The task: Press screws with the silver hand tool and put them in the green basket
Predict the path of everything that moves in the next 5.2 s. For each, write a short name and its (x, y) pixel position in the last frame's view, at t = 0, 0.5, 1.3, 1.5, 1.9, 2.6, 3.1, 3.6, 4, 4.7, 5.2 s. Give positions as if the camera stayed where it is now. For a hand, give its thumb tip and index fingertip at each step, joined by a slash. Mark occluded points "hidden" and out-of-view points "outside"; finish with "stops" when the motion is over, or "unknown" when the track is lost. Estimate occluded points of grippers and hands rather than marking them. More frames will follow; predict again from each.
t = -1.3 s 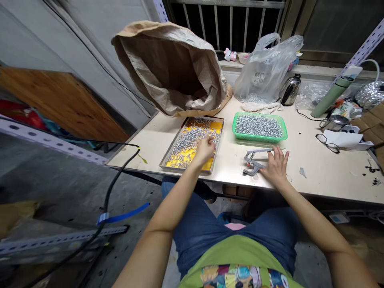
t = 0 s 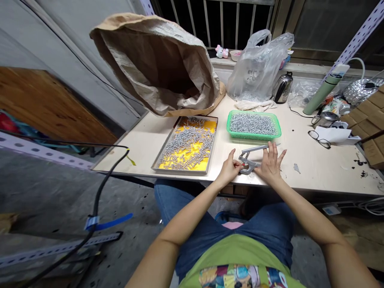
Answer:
small silver screw: (242, 166) (238, 162) (248, 122) hidden hidden hidden hidden hidden hidden hidden hidden
left hand: (243, 166)/(236, 147) (240, 158)/(237, 165) (250, 121)/(246, 120) (217, 126)/(218, 127) (191, 147)/(193, 145) (241, 160)/(240, 163) (240, 166)/(242, 168) (241, 167)/(242, 170) (241, 163)/(241, 166) (243, 166)/(242, 170) (235, 159)/(234, 162)
right hand: (253, 160)/(262, 147) (254, 161)/(256, 159) (252, 158)/(262, 151) (251, 159)/(261, 151) unknown

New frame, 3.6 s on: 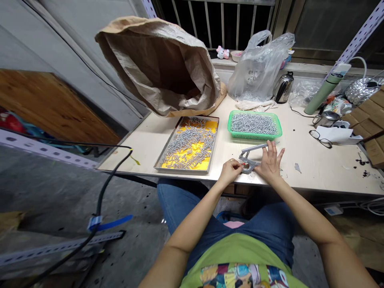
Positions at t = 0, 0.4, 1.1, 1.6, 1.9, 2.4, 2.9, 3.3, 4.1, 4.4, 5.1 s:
small silver screw: (243, 165) (242, 165) (243, 165) (236, 159) (237, 160) (246, 145) hidden hidden hidden hidden hidden
left hand: (242, 167)/(243, 170) (242, 163)/(242, 166) (244, 166)/(242, 170) (236, 158)/(235, 161) (238, 159)/(236, 161) (247, 142)/(245, 146) (220, 131)/(219, 134) (202, 146)/(202, 146) (241, 163)/(235, 148) (242, 164)/(241, 148) (243, 168)/(239, 149)

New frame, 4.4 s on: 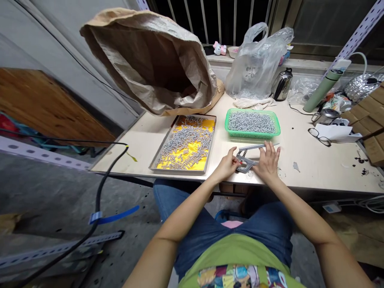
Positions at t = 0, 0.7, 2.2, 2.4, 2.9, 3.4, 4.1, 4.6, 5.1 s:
silver hand press tool: (248, 160) (247, 161) (249, 153) (247, 154) (293, 140) (307, 141) (264, 143) (252, 151) (247, 155)
small silver screw: (240, 163) (240, 164) (244, 154) (243, 157) hidden hidden hidden hidden hidden
left hand: (239, 164)/(238, 147) (241, 168)/(237, 148) (245, 153)/(242, 157) (247, 155)/(243, 157) (258, 148)/(258, 146) (280, 149)/(281, 149) (200, 136)/(201, 137) (206, 140)/(206, 138) (240, 159)/(234, 147)
right hand: (249, 160)/(258, 147) (250, 159)/(258, 145) (251, 152)/(258, 145) (250, 152)/(257, 143) (282, 133)/(284, 134) (297, 134)/(305, 133) (262, 142)/(269, 138) (252, 150)/(259, 142) (250, 153)/(255, 143)

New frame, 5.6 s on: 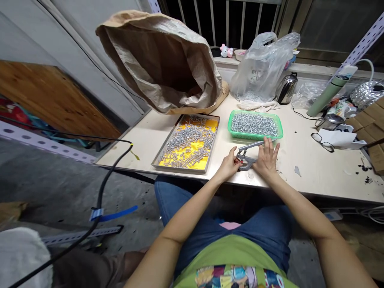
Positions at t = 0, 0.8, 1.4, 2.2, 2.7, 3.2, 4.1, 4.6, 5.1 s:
silver hand press tool: (248, 158) (247, 159) (245, 159) (258, 160) (256, 161) (257, 160) (254, 162) stops
small silver screw: (241, 162) (241, 165) (237, 161) (256, 126) hidden hidden hidden hidden hidden
left hand: (242, 164)/(238, 146) (243, 167)/(237, 148) (240, 157)/(237, 163) (259, 127)/(255, 129) (202, 137)/(205, 137) (192, 143)/(195, 142) (246, 164)/(242, 160) (249, 171)/(248, 155) (244, 162)/(242, 160)
right hand: (252, 157)/(256, 144) (250, 156)/(255, 144) (250, 159)/(253, 158) (259, 158)/(268, 154) (257, 160)/(266, 154) (257, 160)/(266, 154) (256, 160)/(264, 152) stops

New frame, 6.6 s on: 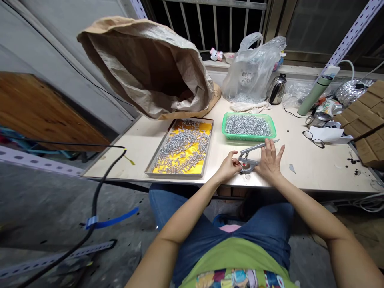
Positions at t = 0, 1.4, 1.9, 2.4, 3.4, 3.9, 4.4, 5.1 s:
small silver screw: (240, 165) (241, 169) (240, 164) (249, 126) hidden hidden hidden hidden
small silver screw: hidden hidden hidden hidden (222, 150) (243, 164) stops
left hand: (243, 167)/(239, 153) (244, 168)/(235, 151) (245, 164)/(241, 167) (249, 127)/(247, 126) (223, 151)/(222, 150) (246, 165)/(242, 167) (246, 167)/(240, 170) (247, 164)/(240, 168)
right hand: (254, 158)/(259, 146) (253, 160)/(256, 152) (249, 157)/(255, 151) (255, 158)/(264, 151) (251, 159)/(261, 147) (251, 158)/(259, 146) (252, 158)/(259, 147) (248, 157)/(253, 152)

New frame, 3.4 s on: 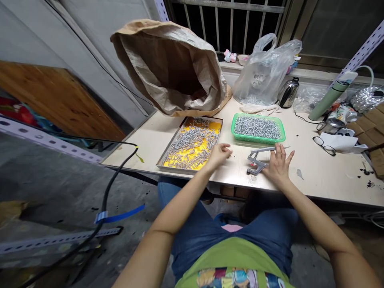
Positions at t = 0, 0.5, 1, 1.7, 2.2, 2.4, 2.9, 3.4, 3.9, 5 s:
small silver screw: (230, 150) (250, 166) (249, 167) (247, 166) (256, 132) hidden hidden hidden hidden hidden
left hand: (231, 152)/(230, 150) (253, 167)/(249, 168) (253, 169)/(247, 172) (255, 166)/(247, 169) (259, 134)/(255, 133) (245, 124)/(244, 123) (208, 139)/(209, 136) (247, 165)/(240, 151) (247, 168)/(245, 148) (243, 160)/(235, 151)
right hand: (258, 161)/(269, 150) (258, 161)/(267, 149) (260, 161)/(267, 150) (256, 160)/(261, 155) (257, 159)/(267, 154) (257, 159)/(268, 155) (254, 160)/(265, 154) (256, 161)/(265, 150) (257, 161)/(267, 148) (255, 162)/(261, 157)

